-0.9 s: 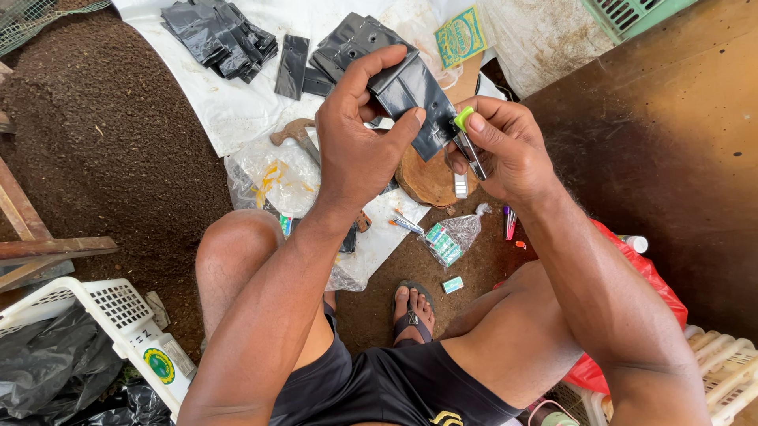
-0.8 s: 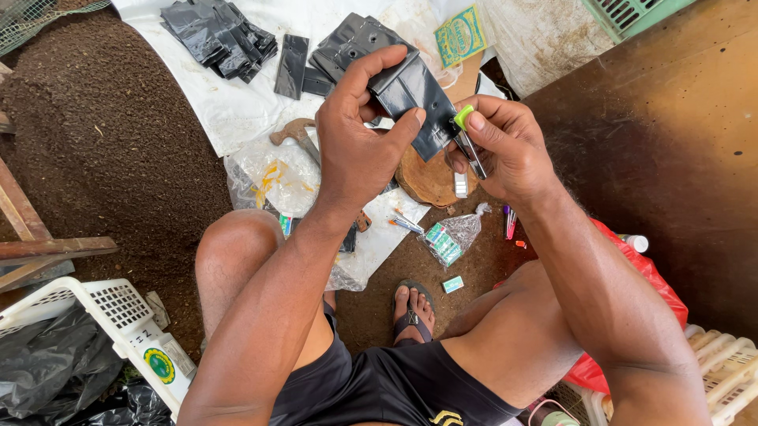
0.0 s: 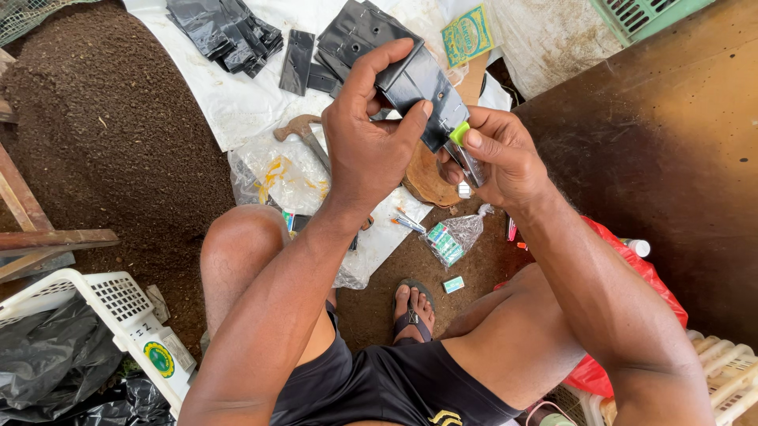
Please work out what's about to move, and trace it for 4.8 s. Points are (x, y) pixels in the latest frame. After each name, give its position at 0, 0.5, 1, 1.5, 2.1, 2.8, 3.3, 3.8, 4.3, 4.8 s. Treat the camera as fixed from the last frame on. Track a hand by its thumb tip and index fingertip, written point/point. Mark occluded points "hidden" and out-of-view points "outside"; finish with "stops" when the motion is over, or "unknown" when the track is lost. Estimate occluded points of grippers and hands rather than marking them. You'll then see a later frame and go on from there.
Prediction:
black perforated plastic planting bag: (411, 80) (414, 83) (413, 86) (427, 96) (428, 121) (404, 77) (406, 78) (410, 81) stops
small green and metal stapler: (463, 151) (452, 153) (445, 156) (520, 110) (503, 133) (478, 125) (455, 147) (456, 143) (456, 142) (471, 137)
left hand: (426, 103)/(409, 46) (429, 107)/(411, 50) (428, 107)/(409, 49) (423, 95)/(434, 91) (386, 81)/(369, 20) (423, 96)/(398, 35) (423, 101)/(399, 39) (427, 105)/(406, 43) stops
right hand: (472, 134)/(441, 134) (456, 137)/(434, 134) (446, 141)/(432, 138) (465, 129)/(474, 100) (457, 125)/(460, 127) (483, 119)/(459, 121) (468, 124)/(439, 125) (467, 120)/(443, 122) (465, 118)/(446, 123) (484, 112)/(456, 115)

